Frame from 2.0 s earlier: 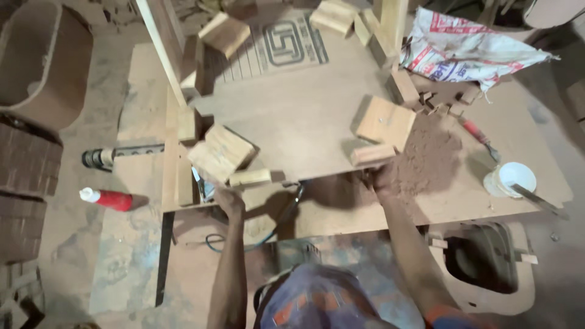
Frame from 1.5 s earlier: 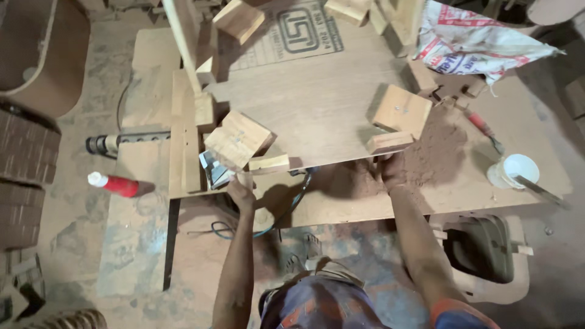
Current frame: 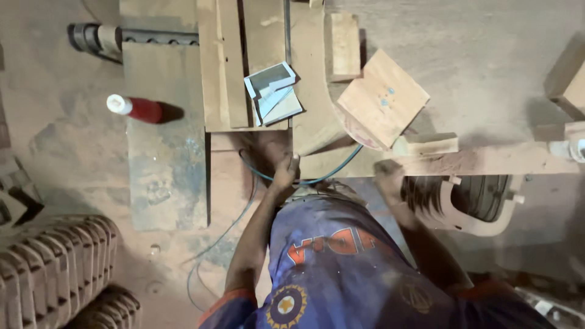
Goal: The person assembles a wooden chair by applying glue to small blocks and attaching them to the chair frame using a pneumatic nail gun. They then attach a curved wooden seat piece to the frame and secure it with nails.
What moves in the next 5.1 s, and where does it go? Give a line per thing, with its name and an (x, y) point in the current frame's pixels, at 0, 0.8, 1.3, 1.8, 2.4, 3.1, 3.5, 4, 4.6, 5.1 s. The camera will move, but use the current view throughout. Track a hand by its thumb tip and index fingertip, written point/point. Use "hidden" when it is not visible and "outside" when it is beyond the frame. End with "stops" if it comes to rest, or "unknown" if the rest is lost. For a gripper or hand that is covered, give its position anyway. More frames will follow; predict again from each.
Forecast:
flat wooden glue spreader stick: outside outside outside outside outside outside outside outside (584, 186) outside
left hand: (299, 151)/(303, 164) (304, 149)/(307, 157) (303, 154)/(307, 159) (304, 149)/(305, 158) (304, 152)/(303, 162) (380, 175)/(373, 168) (473, 160)/(474, 151) (556, 129)/(563, 111) outside outside
right hand: (375, 161)/(375, 159) (341, 167)/(328, 164) (355, 180)/(344, 169) (387, 180)/(383, 175) (408, 214)/(401, 200) (580, 170)/outside outside outside (584, 193)/(576, 190) outside

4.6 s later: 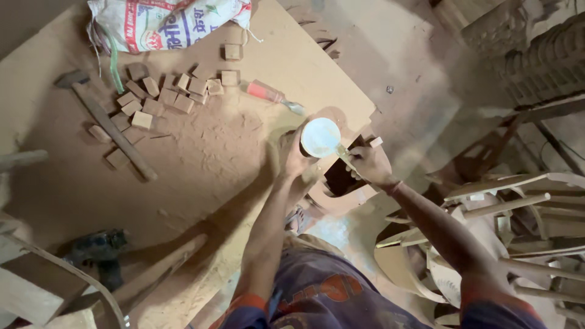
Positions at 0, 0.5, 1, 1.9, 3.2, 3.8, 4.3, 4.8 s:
flat wooden glue spreader stick: (346, 157) (362, 158) (356, 158) (330, 201) (295, 231) (325, 181) (323, 137) (273, 179)
small wooden block: hidden hidden hidden (258, 169) outside outside stops
left hand: (327, 151)/(311, 114) (330, 151)/(313, 113) (290, 129)/(284, 105) (261, 179)/(243, 156) outside (213, 165)/(200, 144) (192, 111)/(165, 92) (233, 185)/(207, 180)
right hand: (353, 159)/(349, 159) (378, 161)/(373, 165) (365, 167)/(363, 163) (332, 192)/(317, 188) (307, 200)/(295, 198) (335, 166)/(320, 164) (327, 142)/(316, 147) (283, 171)/(274, 173)

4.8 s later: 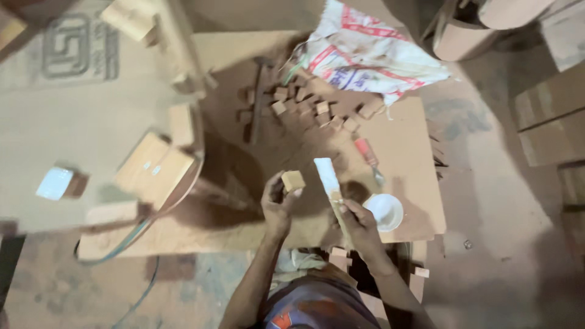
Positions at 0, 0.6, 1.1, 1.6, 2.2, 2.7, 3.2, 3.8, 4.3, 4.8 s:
flat wooden glue spreader stick: (335, 197) (239, 328) (312, 252) (357, 221) (408, 201) (351, 199) outside (310, 278) (347, 257) (397, 213)
small wooden block: (292, 181) (266, 223) (113, 224) (63, 182) stops
small wooden block: hidden hidden hidden hidden (282, 110) (306, 174) (275, 214) (64, 246) (69, 202) (69, 202)
left hand: (297, 190)/(285, 173) (276, 231)/(260, 211) (138, 226)/(103, 230) (140, 234)/(106, 250) (298, 126)/(292, 107) (307, 186)/(298, 170) (279, 221)/(265, 205) (106, 238)/(67, 242) (177, 228)/(172, 231) (285, 118)/(286, 98)
right hand: (341, 207)/(332, 204) (306, 252)/(303, 237) (344, 227)/(345, 207) (376, 216)/(371, 204) (410, 221)/(394, 216) (358, 216)/(354, 207) (309, 256)/(307, 238) (343, 240)/(347, 220) (363, 237)/(362, 222) (387, 237)/(380, 227)

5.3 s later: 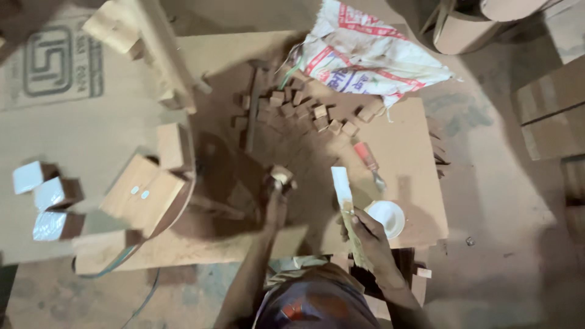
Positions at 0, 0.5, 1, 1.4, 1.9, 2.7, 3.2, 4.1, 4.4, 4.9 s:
flat wooden glue spreader stick: (348, 212) (246, 311) outside (297, 297) (410, 225) (387, 245) stops
small wooden block: (281, 175) (249, 247) (229, 294) (214, 294) (211, 268) outside (52, 327) (156, 193) (157, 193) (149, 198)
blue pneumatic nail gun: (174, 173) (174, 173) (174, 173) (174, 173) (174, 173) (191, 174) (226, 220) (347, 169) (365, 136) (403, 182)
left hand: (277, 182)/(280, 169) (251, 250)/(249, 224) (231, 295)/(235, 263) (217, 295)/(209, 268) (227, 274)/(208, 251) outside (102, 318)/(72, 309) (176, 196)/(155, 190) (185, 200)/(165, 193) (198, 217)/(178, 203)
right hand: (352, 220)/(343, 212) (279, 273)/(276, 253) (273, 300)/(269, 284) (325, 268)/(319, 250) (400, 213)/(401, 214) (151, 181)/(157, 177) (175, 248)/(176, 245) (319, 202)/(318, 194) (318, 188)/(318, 168) (357, 211)/(345, 181)

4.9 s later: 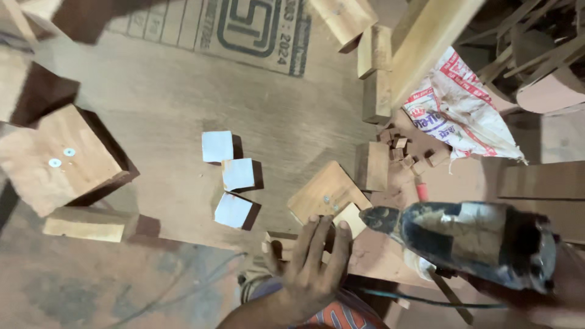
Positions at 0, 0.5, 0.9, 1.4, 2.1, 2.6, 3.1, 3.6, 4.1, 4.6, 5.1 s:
small wooden block: (233, 210) (233, 210) (233, 210) (233, 210) (224, 185) (88, 231) (38, 157) (66, 170) (71, 174) (68, 167) (72, 166)
blue pneumatic nail gun: (462, 239) (444, 234) (417, 205) (417, 213) (418, 202) (427, 186) (376, 237) outside (112, 217) (85, 177) (33, 175)
left hand: (355, 242)/(342, 222) (344, 235)/(341, 221) (336, 225)/(319, 207) (318, 230)/(309, 204) (237, 189)/(202, 171) (91, 240)/(76, 215) (29, 164)/(46, 146) (64, 177)/(75, 162) (70, 176)/(82, 163) (67, 167)/(82, 153) (71, 177)/(90, 149)
right hand: (470, 272)/(458, 238) (482, 281)/(456, 241) (455, 245)/(427, 211) (445, 239)/(451, 217) (447, 218)/(444, 208) (431, 211)/(429, 189) unknown

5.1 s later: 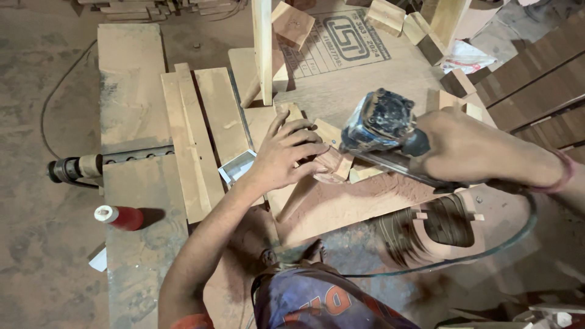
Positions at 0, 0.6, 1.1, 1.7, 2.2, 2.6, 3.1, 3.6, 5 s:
blue pneumatic nail gun: (382, 130) (480, 214) (358, 221) (336, 206) (337, 210) (336, 212) (336, 212) (334, 210) (346, 222)
strip of metal nails: hidden (250, 183) (250, 183) (250, 183) (247, 179) (244, 180) (328, 241) hidden hidden
left hand: (323, 170)/(325, 149) (346, 234)/(349, 230) (344, 241)/(333, 228) (294, 234)/(285, 238) (249, 184)/(241, 177) (243, 191)/(235, 187) (318, 257)/(310, 243) (309, 258)/(297, 254) (323, 223)/(319, 216)
right hand: (414, 165)/(422, 151) (478, 225)/(471, 216) (366, 213)/(364, 207) (341, 188)/(337, 184) (346, 212)/(344, 210) (350, 224)/(353, 224) (323, 237)/(319, 233) (329, 177)/(336, 169) (348, 212)/(343, 215)

